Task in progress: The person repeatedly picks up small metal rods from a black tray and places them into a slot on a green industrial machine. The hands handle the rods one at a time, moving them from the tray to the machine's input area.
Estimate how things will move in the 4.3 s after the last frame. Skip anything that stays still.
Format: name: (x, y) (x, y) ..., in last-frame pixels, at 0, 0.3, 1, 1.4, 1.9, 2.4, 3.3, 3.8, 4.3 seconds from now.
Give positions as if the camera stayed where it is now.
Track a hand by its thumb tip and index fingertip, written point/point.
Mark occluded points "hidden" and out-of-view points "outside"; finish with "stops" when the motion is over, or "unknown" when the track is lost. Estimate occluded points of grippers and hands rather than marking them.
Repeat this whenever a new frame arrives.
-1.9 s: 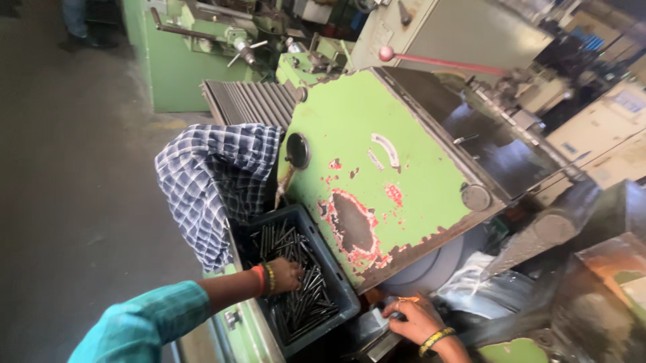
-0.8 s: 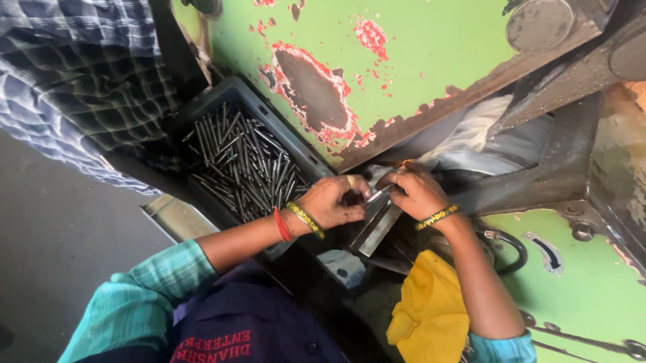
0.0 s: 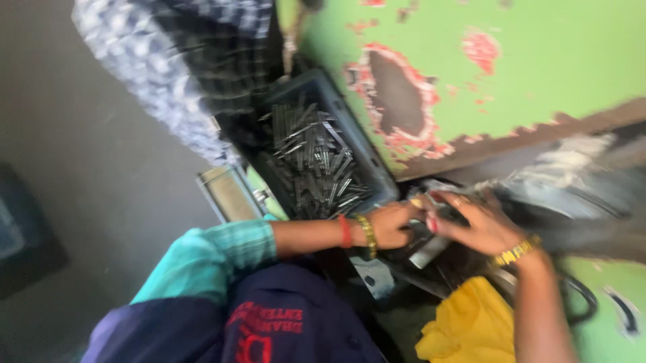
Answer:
left hand: (416, 234)/(433, 220) (375, 176)/(387, 169) (352, 167)/(350, 168) (374, 189)/(372, 179) (396, 231)/(407, 219) (407, 251)/(416, 240) (327, 116)/(322, 115) (330, 141)/(329, 142) (400, 220)/(409, 201)
right hand: (434, 225)/(435, 200) (431, 235)/(436, 207) (434, 227)/(439, 203) (440, 219)/(439, 200) (440, 211)/(434, 198) (437, 216)/(432, 199) (431, 234)/(430, 211) (435, 237)/(432, 216) (443, 228)/(435, 212)

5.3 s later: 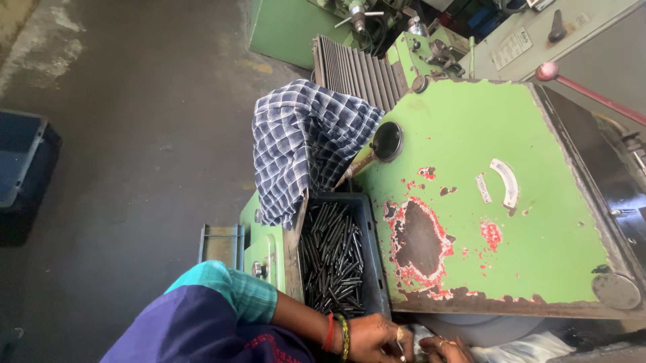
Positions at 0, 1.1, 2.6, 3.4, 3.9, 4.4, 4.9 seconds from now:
left hand: (396, 362)/(404, 356) (387, 316)/(404, 313) (341, 257)/(341, 256) (400, 349)/(398, 346) (386, 343)/(400, 326) (377, 274)/(381, 273) (353, 253)/(355, 247)
right hand: (430, 347)/(424, 339) outside/(395, 350) (421, 348)/(422, 339) (421, 337)/(418, 328) (426, 325)/(421, 318) (406, 343)/(415, 331) (407, 336)/(413, 328)

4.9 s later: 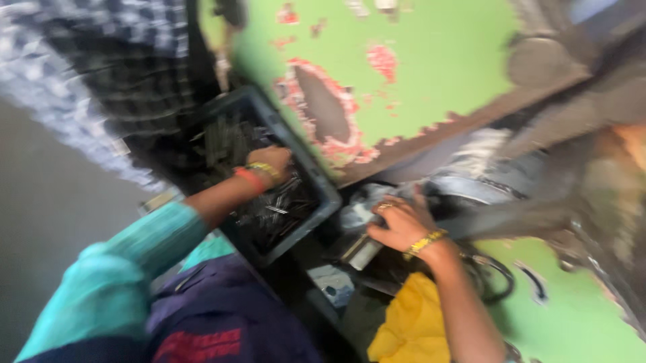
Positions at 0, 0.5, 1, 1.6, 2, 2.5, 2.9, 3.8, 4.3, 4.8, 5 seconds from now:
small metal rod: hidden (331, 210) (349, 241) (366, 235) hidden hidden hidden hidden hidden hidden hidden
small metal rod: hidden hidden hidden hidden hidden hidden hidden (347, 230) (380, 218) hidden hidden
left hand: (289, 170)/(287, 163) (317, 211)/(323, 203) (333, 252)/(341, 239) (350, 257)/(354, 241) (358, 249)/(366, 220) (292, 183)/(291, 181) (280, 191)/(278, 188) (340, 226)/(353, 209) (373, 222)/(373, 198) (304, 191)/(306, 185) (303, 201)/(307, 197)
right hand: (372, 228)/(377, 213) (368, 223)/(368, 213) (371, 217)/(369, 212) (387, 206)/(377, 201) (371, 248)/(376, 227) (376, 229)/(379, 209) (379, 222)/(381, 203) (386, 213)/(380, 204) (387, 204)/(382, 192) (365, 239)/(373, 213) (372, 230)/(376, 208)

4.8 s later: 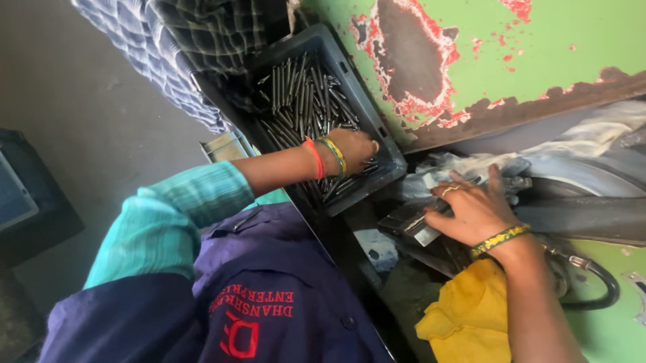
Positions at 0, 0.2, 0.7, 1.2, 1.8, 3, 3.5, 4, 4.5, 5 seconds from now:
small metal rod: hidden hidden (388, 199) (429, 213) hidden hidden hidden hidden hidden hidden
small metal rod: hidden hidden hidden hidden hidden hidden (417, 214) (431, 217) hidden hidden
left hand: (365, 159)/(367, 153) (360, 170)/(365, 167) (393, 196)/(402, 186) (422, 222)/(424, 206) (449, 193)/(439, 172) (342, 159)/(341, 158) (408, 221)/(407, 205) (417, 226)/(424, 215) (344, 157)/(347, 154) (322, 157)/(326, 156)
right hand: (428, 216)/(438, 191) (436, 209)/(443, 186) (440, 204)/(445, 187) (448, 196)/(442, 184) (428, 221)/(435, 192) (445, 201)/(448, 184) (446, 194)/(439, 184) (449, 206)/(446, 181) (431, 214)/(435, 187) (439, 205)/(442, 180)

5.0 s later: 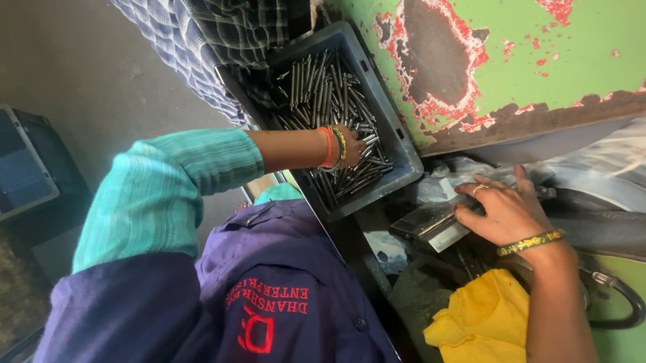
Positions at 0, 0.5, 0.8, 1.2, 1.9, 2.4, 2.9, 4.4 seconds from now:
small metal rod: hidden (404, 181) (438, 222) (447, 225) hidden hidden hidden hidden
left hand: (342, 159)/(345, 158) (398, 187)/(409, 180) (419, 230)/(441, 216) (427, 238)/(436, 227) (369, 146)/(370, 145) (350, 150)/(361, 142) (403, 186)/(410, 179) (352, 144)/(350, 142)
right hand: (459, 212)/(463, 189) (460, 208)/(458, 192) (464, 204)/(458, 191) (475, 198)/(464, 189) (437, 218)/(444, 194) (430, 211)/(441, 200) (443, 217)/(442, 199) (434, 224)/(440, 202)

